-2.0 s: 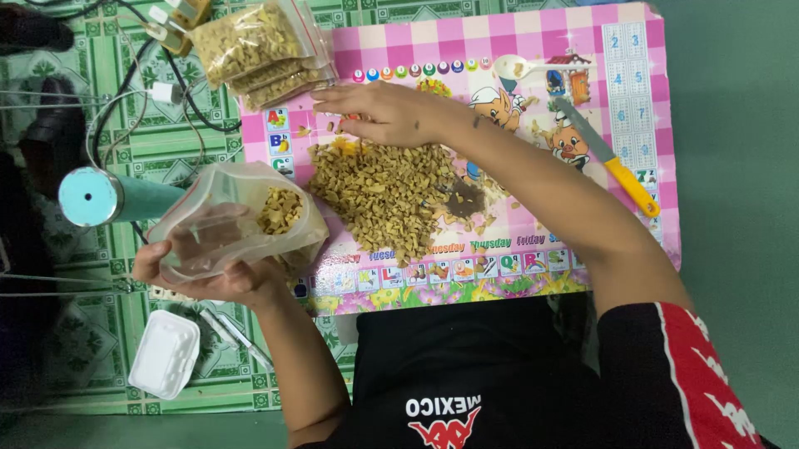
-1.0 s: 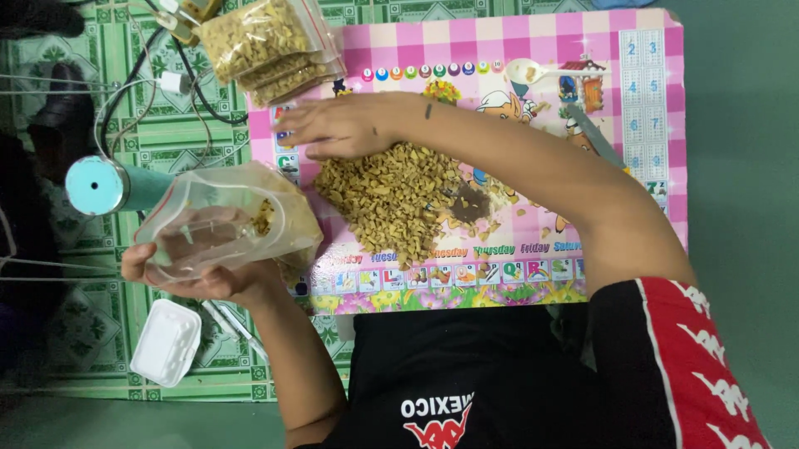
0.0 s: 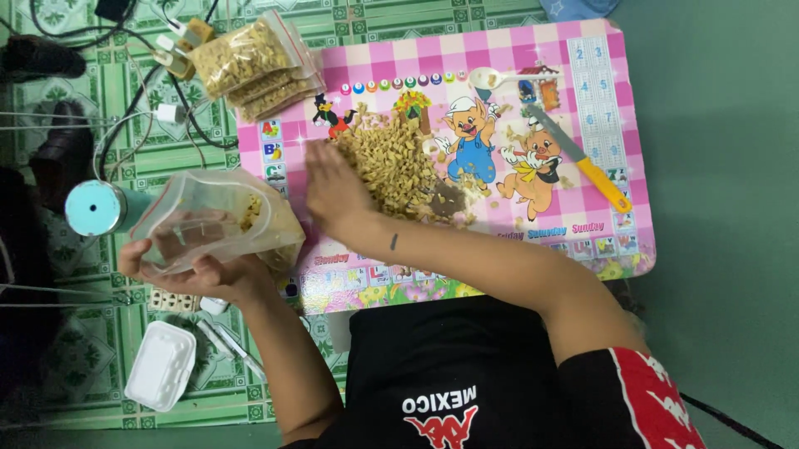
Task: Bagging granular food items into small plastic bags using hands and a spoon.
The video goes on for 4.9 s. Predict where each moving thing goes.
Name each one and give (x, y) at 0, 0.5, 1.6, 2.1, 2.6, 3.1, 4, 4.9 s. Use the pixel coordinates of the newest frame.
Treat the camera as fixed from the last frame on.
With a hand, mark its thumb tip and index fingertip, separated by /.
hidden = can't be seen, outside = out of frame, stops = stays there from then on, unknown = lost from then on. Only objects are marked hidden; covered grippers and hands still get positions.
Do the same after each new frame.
clear zip bag with granules: (222, 224) (226, 224) (327, 206) (309, 201) (303, 208) (312, 209) (334, 193) (320, 201)
pile of tan food granules: (392, 168) (429, 159) (417, 167) (415, 169) (413, 148) (413, 148) (421, 166) (407, 153)
left hand: (196, 252)/(146, 247) (201, 250)/(156, 244) (358, 227)/(363, 188) (354, 231)/(348, 167) (308, 228)/(310, 166) (315, 224)/(318, 164) (350, 208)/(343, 150) (349, 238)/(323, 187)
right hand: (322, 212)/(313, 168) (373, 186)/(373, 149) (410, 207)/(416, 178) (372, 210)/(384, 182) (332, 213)/(328, 219) (333, 197)/(338, 204) (413, 287)/(410, 184) (422, 186)/(426, 176)

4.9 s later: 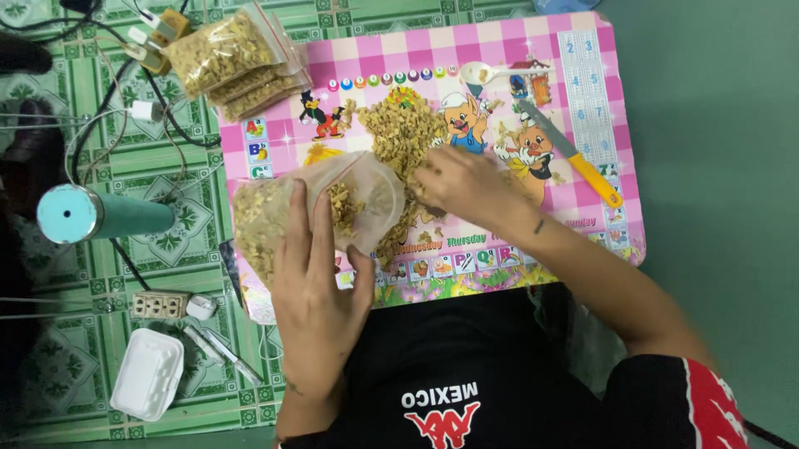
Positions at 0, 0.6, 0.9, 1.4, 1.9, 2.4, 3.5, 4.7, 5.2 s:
clear zip bag with granules: (318, 210) (301, 219) (288, 228) (281, 217) (290, 213) (308, 203) (292, 211) (329, 220) (322, 195)
pile of tan food granules: (406, 156) (403, 135) (403, 135) (403, 135) (403, 135) (403, 135) (394, 153) (413, 166) (427, 134)
left hand: (348, 247)/(322, 195) (301, 253)/(285, 188) (255, 252)/(232, 181) (249, 246)/(220, 168) (265, 243)/(268, 189) (285, 242)/(297, 208) (226, 231)/(216, 216) (365, 251)/(348, 200) (321, 229)/(284, 157)
right hand: (418, 187)/(422, 177) (322, 220)/(320, 223) (302, 207)/(296, 216) (302, 207)/(288, 231) (287, 225)/(292, 218) (321, 218)/(336, 217) (401, 225)/(384, 187) (405, 147)/(413, 140) (310, 214)/(323, 203)

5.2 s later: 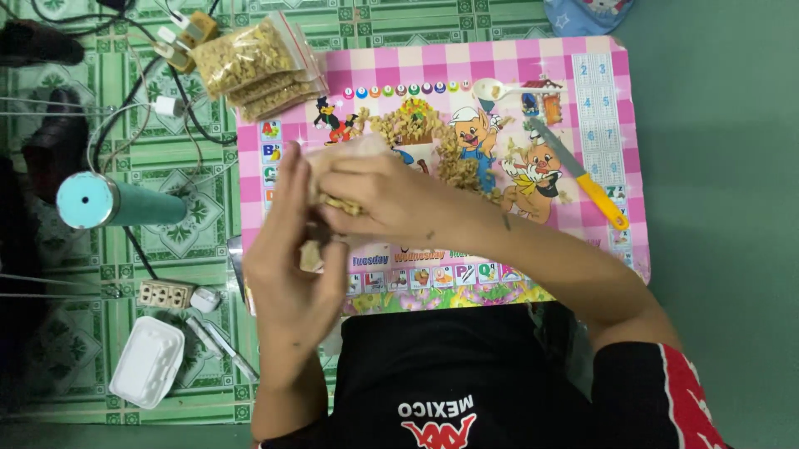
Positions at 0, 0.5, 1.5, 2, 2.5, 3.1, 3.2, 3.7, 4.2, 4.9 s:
clear zip bag with granules: (331, 200) (328, 226) (326, 251) (273, 257) (343, 186) (307, 215) (306, 219) (343, 243) (391, 267) (381, 251)
left hand: (328, 232)/(297, 161) (283, 210)/(243, 161) (288, 248)/(241, 184) (245, 199)/(276, 179) (348, 253)/(269, 218) (323, 244)/(259, 217) (315, 249)/(252, 228) (341, 268)/(280, 212) (408, 240)/(442, 178) (472, 178)/(456, 119)
right hand: (318, 218)/(331, 207) (300, 187)/(328, 195) (330, 260)/(339, 253) (253, 297)/(267, 273) (332, 233)/(345, 243) (343, 213)/(373, 210) (393, 185)/(343, 191) (543, 85)/(481, 61) (563, 91)/(508, 62) (582, 104)/(518, 83)

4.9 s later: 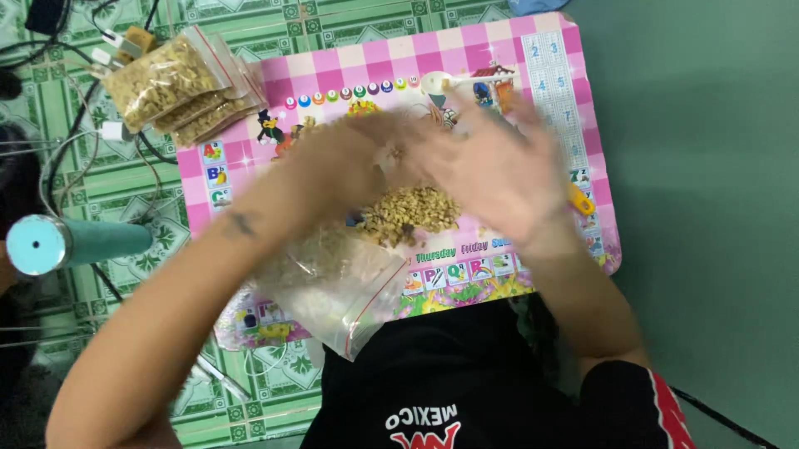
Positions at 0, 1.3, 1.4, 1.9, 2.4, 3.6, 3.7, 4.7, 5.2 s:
clear zip bag with granules: (327, 277) (300, 261) (303, 257) (307, 245) (308, 245) (315, 242) (315, 242) (286, 226) (282, 229)
white plastic spoon: (454, 82) (493, 135) (462, 151) (446, 159) (382, 253) (472, 192) (483, 203) (458, 224) (424, 206)
left hand: (413, 189)/(392, 127) (346, 316)/(340, 305) (350, 323)/(342, 296) (367, 270)/(323, 262) (369, 289)/(339, 273) (291, 261)/(283, 225) (295, 260)/(285, 226) (288, 236)/(214, 215) (296, 243)/(218, 224)
right hand: (510, 103)/(447, 83) (508, 127)/(500, 120) (480, 139)/(474, 135) (480, 142)/(474, 142) (421, 255)/(401, 256) (516, 193)/(506, 186) (521, 206)/(512, 201) (487, 222)/(479, 219) (466, 206)/(456, 197)

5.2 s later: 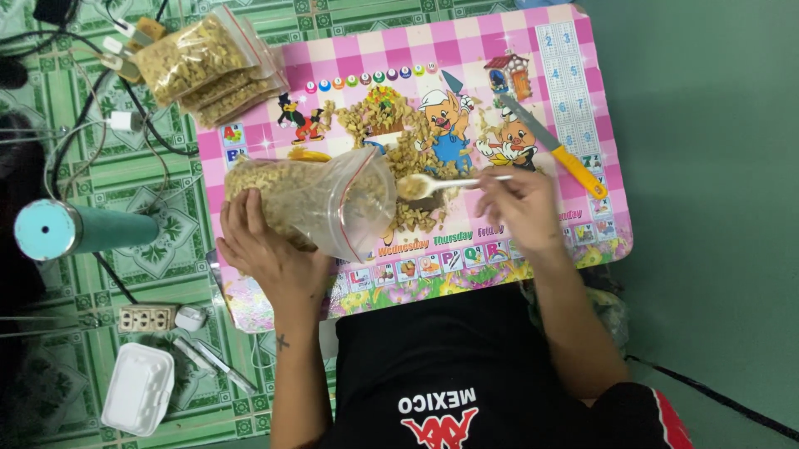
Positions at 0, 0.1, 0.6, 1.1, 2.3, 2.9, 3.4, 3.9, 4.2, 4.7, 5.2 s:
white plastic spoon: (449, 183) (470, 179) (466, 190) (510, 222) (463, 85) (349, 112) (348, 86) (434, 89) (434, 121) (422, 155) (423, 168)
left hand: (325, 217)/(255, 192) (324, 219)/(254, 191) (350, 265)/(308, 263) (416, 250)/(424, 234) (381, 259)/(353, 254) (335, 244)/(325, 231) (305, 249)/(298, 244) (311, 243)/(299, 241) (318, 241)/(305, 240) (351, 253)/(324, 238) (354, 260)/(328, 243)
right hand: (490, 184)/(480, 175) (511, 180)/(502, 171) (516, 200)/(504, 191) (550, 224)/(542, 214) (488, 93)/(485, 79) (379, 101)/(371, 100) (383, 85)/(376, 78) (461, 90)/(450, 85) (472, 109)/(462, 110) (452, 140)/(441, 138) (466, 155)/(452, 148)

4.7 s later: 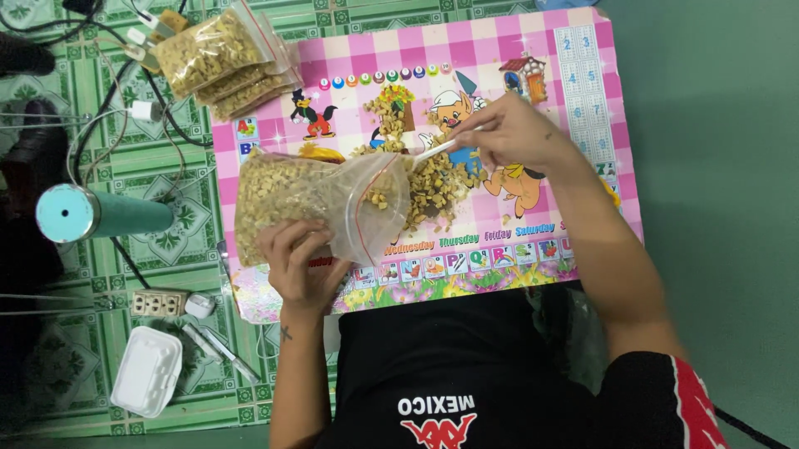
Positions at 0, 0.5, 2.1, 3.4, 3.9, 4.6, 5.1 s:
clear zip bag with granules: (325, 203) (314, 209) (248, 176) (307, 200) (309, 201) (304, 207) (261, 196)
white plastic spoon: (431, 153) (430, 168) (483, 100) (476, 95) stops
pile of tan food granules: (427, 172) (427, 172) (427, 172) (393, 183) (397, 180) (409, 186) (387, 193)
left hand: (355, 248)/(329, 233) (358, 256)/(332, 238) (247, 236)/(214, 248) (342, 241)/(281, 193) (336, 249)/(282, 193) (337, 233)/(345, 207) (279, 235)/(242, 179)
right hand: (462, 140)/(451, 137) (475, 155)/(461, 148) (534, 102)/(525, 91) (385, 245)/(370, 147) (378, 230)/(378, 198) (415, 185)/(422, 176) (285, 205)/(293, 207)

